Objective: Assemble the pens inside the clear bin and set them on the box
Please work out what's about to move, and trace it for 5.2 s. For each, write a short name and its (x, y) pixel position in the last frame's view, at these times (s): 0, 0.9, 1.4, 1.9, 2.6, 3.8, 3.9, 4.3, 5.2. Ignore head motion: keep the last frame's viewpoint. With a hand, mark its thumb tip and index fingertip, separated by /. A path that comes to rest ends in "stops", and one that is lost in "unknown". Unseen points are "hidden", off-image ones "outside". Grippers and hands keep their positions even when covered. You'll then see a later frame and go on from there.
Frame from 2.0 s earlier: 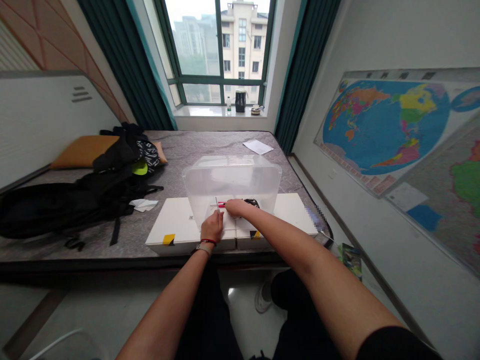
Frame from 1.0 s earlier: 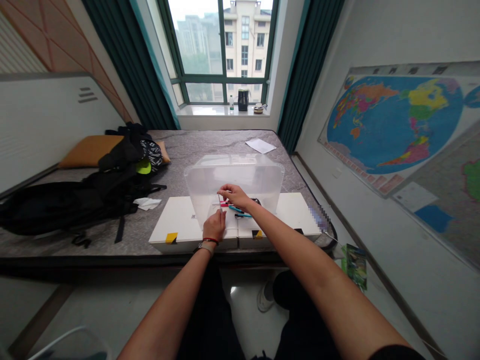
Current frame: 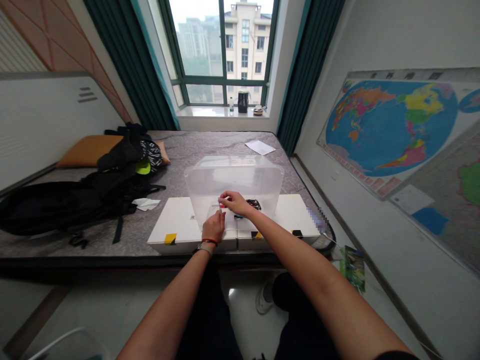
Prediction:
clear pen barrel: (221, 207) (220, 208) (225, 212) (225, 213) (225, 216) (223, 215) (223, 214) (218, 210) (218, 209)
right hand: (219, 200)/(220, 201) (238, 210)/(239, 210) (238, 220)/(236, 219) (238, 217)/(234, 217) (239, 216)/(235, 216) (236, 219)/(235, 218) (235, 219)/(235, 218) (236, 218)/(236, 218) (251, 202)/(251, 201)

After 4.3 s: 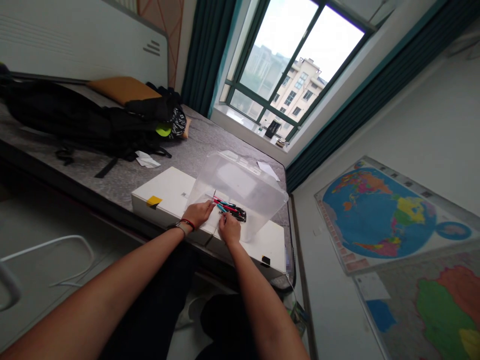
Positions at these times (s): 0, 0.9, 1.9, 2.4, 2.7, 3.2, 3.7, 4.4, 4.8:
black pen grip: hidden hidden hidden (231, 191) (228, 185) (221, 185) (217, 186) (216, 195) (217, 196)
right hand: (224, 216)/(222, 216) (244, 210)/(243, 209) (240, 214)/(240, 211) (232, 195)/(230, 192) (229, 189)/(230, 178) (224, 187)/(226, 181) (217, 188)/(218, 183) (212, 198)/(215, 195) (210, 196)/(215, 197)

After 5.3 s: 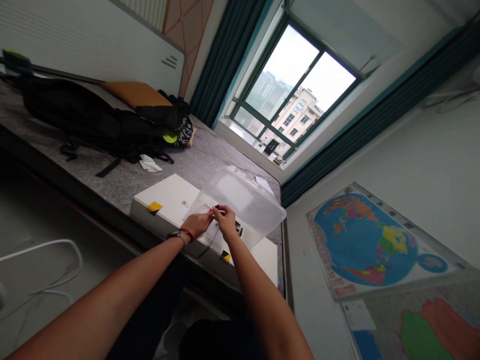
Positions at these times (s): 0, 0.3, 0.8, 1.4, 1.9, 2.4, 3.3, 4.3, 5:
right hand: (213, 208)/(215, 207) (214, 208)/(215, 204) (214, 208)/(215, 206) (215, 209)/(219, 205) (216, 208)/(216, 208) (230, 198)/(228, 201) (221, 227)/(228, 226) (229, 230)/(229, 230) (229, 204)/(226, 203)

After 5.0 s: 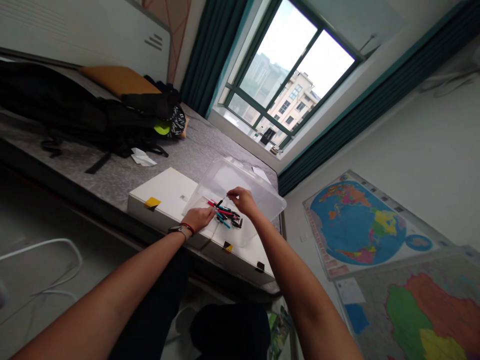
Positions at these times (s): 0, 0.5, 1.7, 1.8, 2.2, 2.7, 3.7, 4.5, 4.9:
clear pen barrel: (215, 209) (216, 210) (216, 208) (216, 208) (217, 209) (218, 209) (213, 208) (223, 208) (225, 206)
black pen grip: (220, 203) (220, 203) (221, 203) (220, 203) (222, 205) (227, 203) (221, 215) (228, 218) (228, 216)
left hand: (216, 212)/(211, 215) (216, 213)/(212, 215) (216, 213)/(211, 214) (217, 214)/(212, 214) (217, 214)/(212, 215) (217, 214)/(214, 210) (213, 207)/(211, 204) (225, 205)/(220, 199) (227, 204)/(225, 204)
right hand: (230, 196)/(226, 195) (226, 200)/(223, 201) (224, 201)/(223, 201) (223, 201)/(224, 202) (224, 200)/(226, 206) (230, 196)/(233, 205) (232, 216)/(230, 218) (234, 221)/(231, 221) (231, 222)/(229, 219)

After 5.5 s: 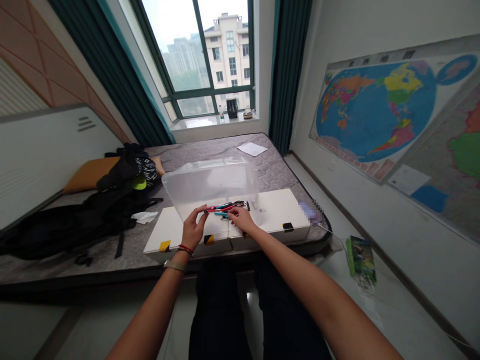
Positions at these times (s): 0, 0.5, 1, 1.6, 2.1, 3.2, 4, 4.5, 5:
clear pen barrel: (211, 210) (215, 214) (216, 218) (213, 218) (217, 218) (216, 220) stops
left hand: (207, 214)/(209, 208) (215, 217)/(219, 213) (217, 219)/(219, 215) (216, 219)/(217, 215) (218, 220)/(219, 216) (217, 221)/(218, 216) (217, 222)/(218, 220) stops
right hand: (227, 214)/(228, 216) (226, 220)/(223, 218) (241, 206)/(235, 203) (245, 201)/(245, 193) (244, 200)/(239, 196) (237, 214)/(236, 215) (218, 200)/(218, 202) (226, 205)/(224, 207) (221, 208)/(222, 209)

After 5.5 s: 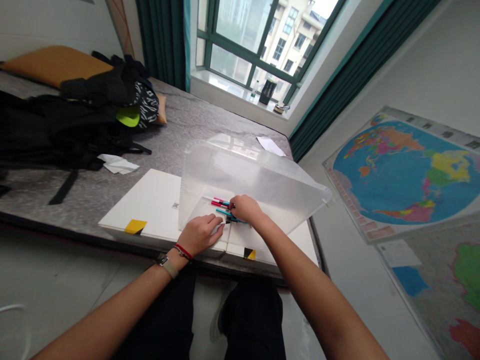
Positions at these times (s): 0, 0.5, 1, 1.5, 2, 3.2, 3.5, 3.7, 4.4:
right hand: (233, 210)/(232, 211) (229, 208)/(229, 208) (236, 226)/(235, 226) (240, 224)/(236, 222) (239, 226)/(235, 220) (236, 227)/(235, 227) (238, 227)/(237, 220) (237, 227)/(234, 225) (238, 227)/(235, 226)

